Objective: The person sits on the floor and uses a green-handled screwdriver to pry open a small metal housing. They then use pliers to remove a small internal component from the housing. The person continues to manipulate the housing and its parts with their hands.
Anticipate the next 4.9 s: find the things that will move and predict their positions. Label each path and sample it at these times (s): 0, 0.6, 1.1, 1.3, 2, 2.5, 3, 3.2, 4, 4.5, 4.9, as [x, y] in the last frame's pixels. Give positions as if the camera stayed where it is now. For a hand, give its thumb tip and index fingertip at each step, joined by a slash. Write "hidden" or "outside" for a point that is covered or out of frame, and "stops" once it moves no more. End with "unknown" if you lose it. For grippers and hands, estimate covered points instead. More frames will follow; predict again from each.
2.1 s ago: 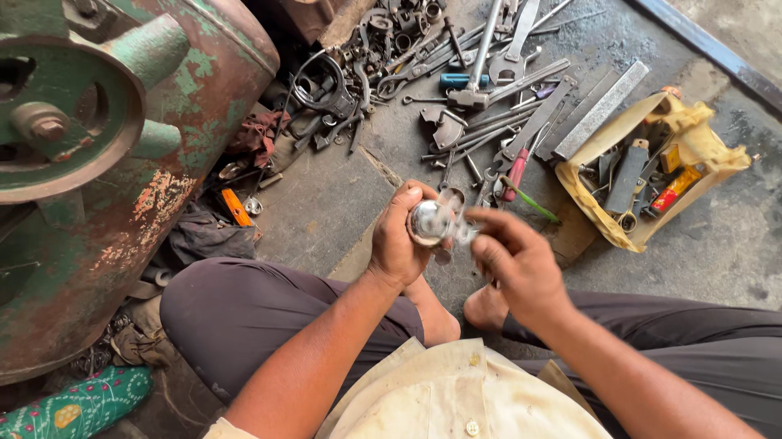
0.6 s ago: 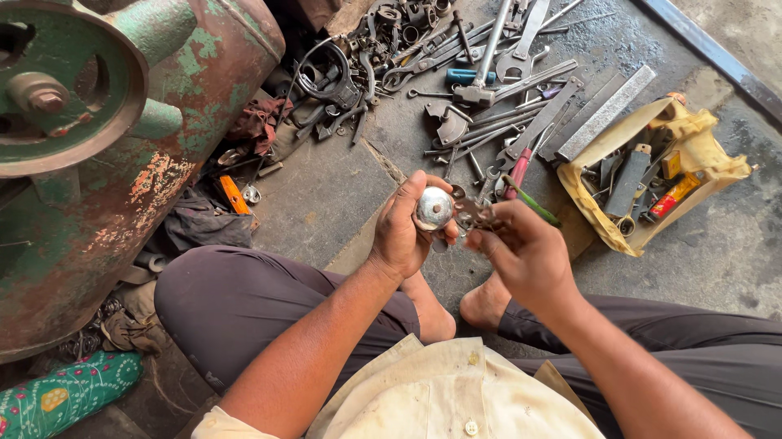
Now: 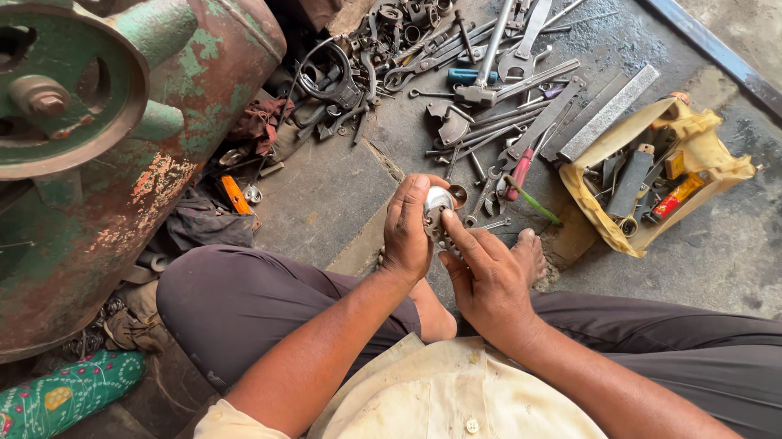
chrome bell dome: [437, 202] [438, 211] [440, 229] [439, 244] [395, 210] [365, 187] [360, 182] [363, 183] [371, 186] [321, 174] [362, 169]
bell base with thumb lever: [433, 238] [433, 244] [438, 252] [427, 246] [390, 224] [365, 210] hidden hidden hidden hidden hidden
flat multi-hole spanner: [442, 234] [437, 229] [436, 244] [430, 267] [423, 223] [419, 195] [371, 160] stops
left hand: [417, 182]/[443, 190] [429, 180]/[445, 194] [437, 204]/[449, 215] [450, 221]/[455, 245] [440, 215]/[447, 236] [345, 164]/[366, 174] [336, 157]/[362, 169] [342, 157]/[367, 169] [363, 160]/[377, 173] [314, 151]/[330, 158] [351, 142]/[369, 152]
right hand: [450, 257]/[448, 219] [461, 251]/[451, 213] [466, 269]/[449, 232] [473, 282]/[448, 259] [443, 253]/[429, 234] [424, 239]/[409, 225] [378, 187]/[384, 189] [372, 177]/[381, 183] [379, 189]/[383, 183] [436, 156]/[440, 154] [533, 127]/[535, 124]

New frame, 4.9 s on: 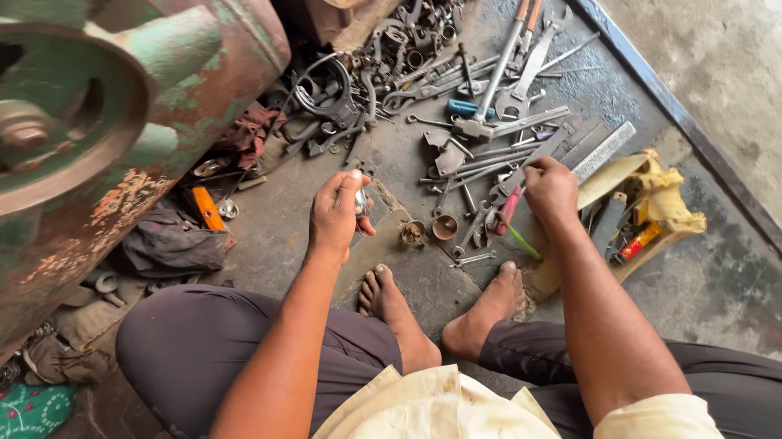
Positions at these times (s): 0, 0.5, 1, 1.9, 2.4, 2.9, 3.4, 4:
chrome bell dome: [360, 200] [382, 206] [382, 200] [393, 188] [400, 187] [406, 251] [401, 260] [397, 269]
steel slip-joint pliers: hidden hidden hidden [464, 63] [481, 182] [449, 286] [454, 294] [444, 277]
left hand: [353, 172]/[368, 182] [386, 176]/[386, 191] [405, 186]/[395, 194] [394, 162]/[400, 177] [389, 159]/[415, 174] [415, 229]/[430, 231] [424, 245]/[432, 245] [411, 236]/[411, 265]
right hand: [522, 169]/[524, 166] [473, 215]/[474, 213] [488, 128]/[490, 124] [460, 71]/[463, 58] [472, 200]/[475, 216] [457, 311]/[438, 303] [462, 321]/[443, 298] [474, 293]/[459, 261]

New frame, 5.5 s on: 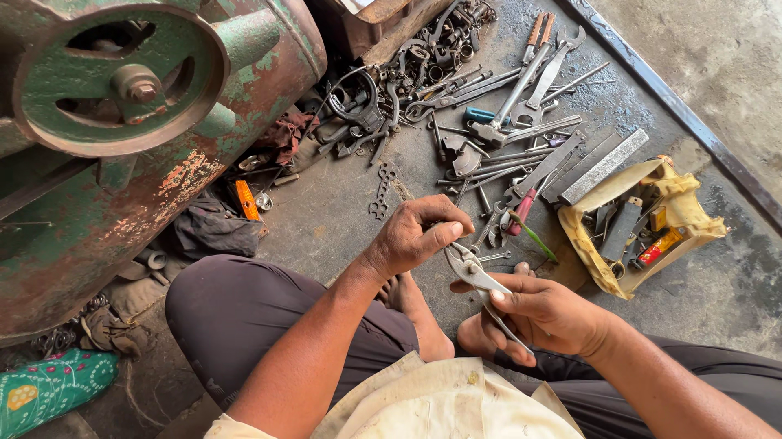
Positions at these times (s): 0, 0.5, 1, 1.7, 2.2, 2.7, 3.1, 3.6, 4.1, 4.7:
chrome bell dome: hidden [418, 233] [427, 239] [412, 232] [372, 196] [399, 209] [401, 215] hidden hidden hidden
steel slip-joint pliers: [480, 280] [462, 247] [469, 278] [450, 246] [376, 263] [334, 242] stops
left hand: [457, 230]/[465, 231] [430, 207]/[434, 228] [444, 215]/[454, 225] [420, 200]/[421, 225] [370, 172]/[376, 188] [403, 180]/[404, 201] [410, 185]/[415, 210] [417, 199]/[409, 205] [419, 201]/[410, 228] [418, 204]/[407, 221]
right hand: [495, 290]/[457, 289] [484, 269]/[478, 235] [476, 300]/[444, 278] [474, 262]/[465, 229] [387, 247]/[391, 239] [406, 211]/[414, 215] [409, 225]/[409, 216] [413, 230]/[412, 224] [415, 242]/[418, 237] [419, 241]/[420, 236]

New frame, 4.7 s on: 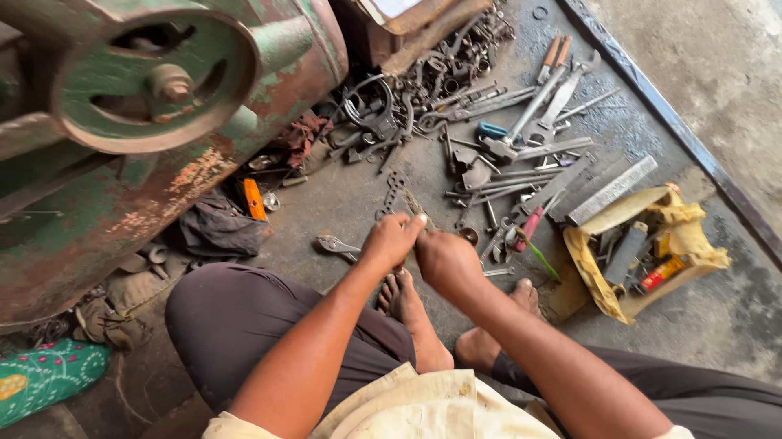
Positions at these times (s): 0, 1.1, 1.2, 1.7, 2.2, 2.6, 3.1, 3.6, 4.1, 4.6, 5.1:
chrome bell dome: hidden [414, 212] [426, 207] [432, 198] [428, 193] [424, 187] stops
bell base with thumb lever: hidden [404, 221] [404, 214] [396, 210] [389, 203] [393, 200] [397, 202] [400, 199] [407, 202] [394, 194] [377, 192]
left hand: [422, 213]/[410, 229] [399, 185]/[412, 198] [392, 184]/[408, 197] [378, 177]/[405, 196] [368, 175]/[395, 188] [374, 175]/[400, 186] [379, 175]/[402, 187] [383, 174]/[409, 185] [388, 172]/[416, 182] [388, 168]/[398, 168] [397, 185]/[384, 177]
right hand: [422, 250]/[423, 245] [416, 229]/[415, 200] [429, 214]/[416, 193] [451, 199]/[426, 192] [441, 193]/[428, 189] [442, 182]/[434, 182] [452, 199]/[442, 181] [442, 192]/[434, 191] [423, 198]/[423, 183] [444, 191]/[438, 185] [435, 252]/[446, 236]

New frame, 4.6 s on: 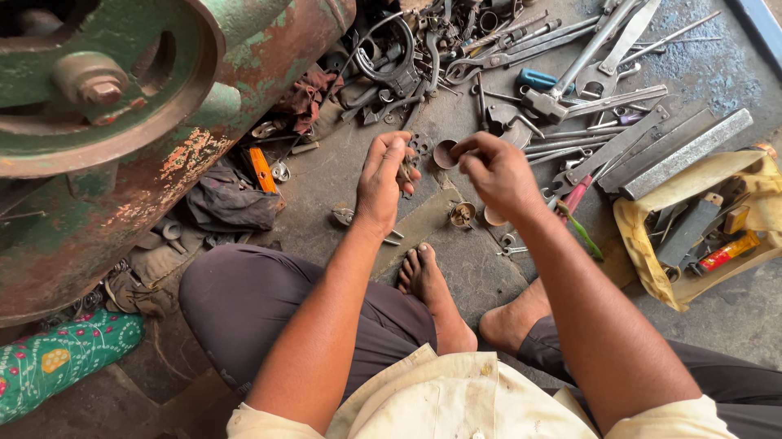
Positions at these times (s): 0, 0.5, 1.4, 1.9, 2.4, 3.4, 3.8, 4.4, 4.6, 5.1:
bell base with thumb lever: [406, 172] [388, 169] [420, 192] [427, 194] [421, 180] [417, 182] [408, 173] [386, 162] [393, 179] [366, 180]
rusty round bell base: [462, 215] [459, 223] [470, 257] stops
small metal spring: hidden hidden hidden hidden hidden [442, 191] hidden hidden hidden [521, 220]
left hand: [398, 143]/[410, 140] [410, 160]/[395, 150] [408, 164]/[430, 163] [408, 151]/[441, 157] [393, 144]/[430, 151] [378, 144]/[419, 159] [366, 138]/[406, 152] [407, 162]/[396, 147] [401, 187]/[393, 168] [443, 182]/[436, 159]
right hand: [464, 165]/[458, 158] [457, 229]/[469, 211] [467, 199]/[464, 188] [458, 209]/[448, 196] [443, 203]/[457, 190] [448, 199]/[456, 197] [474, 172]/[475, 173] [516, 273]/[508, 262] [502, 288]/[502, 284] [529, 226]/[521, 225]

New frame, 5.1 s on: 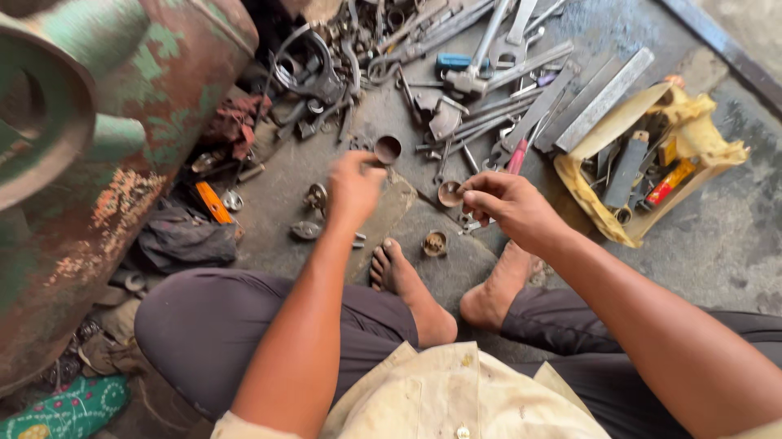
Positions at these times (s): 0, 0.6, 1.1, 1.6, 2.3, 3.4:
small metal spring: [462, 193] [524, 203] [524, 208] [466, 217] [384, 171] [437, 174]
purple-handled screwdriver: [545, 79] [545, 79] [545, 79] [545, 79] [545, 79] [657, 81]
left hand: [382, 173]/[370, 153] [520, 209]/[523, 196] [525, 217]/[520, 208] [460, 223]/[456, 217] [380, 170]/[377, 164] [427, 171]/[432, 167]
right hand: [470, 197]/[464, 198] [538, 208]/[517, 206] [529, 216]/[524, 203] [473, 225]/[472, 214] [436, 170]/[429, 159] [605, 89]/[594, 107]

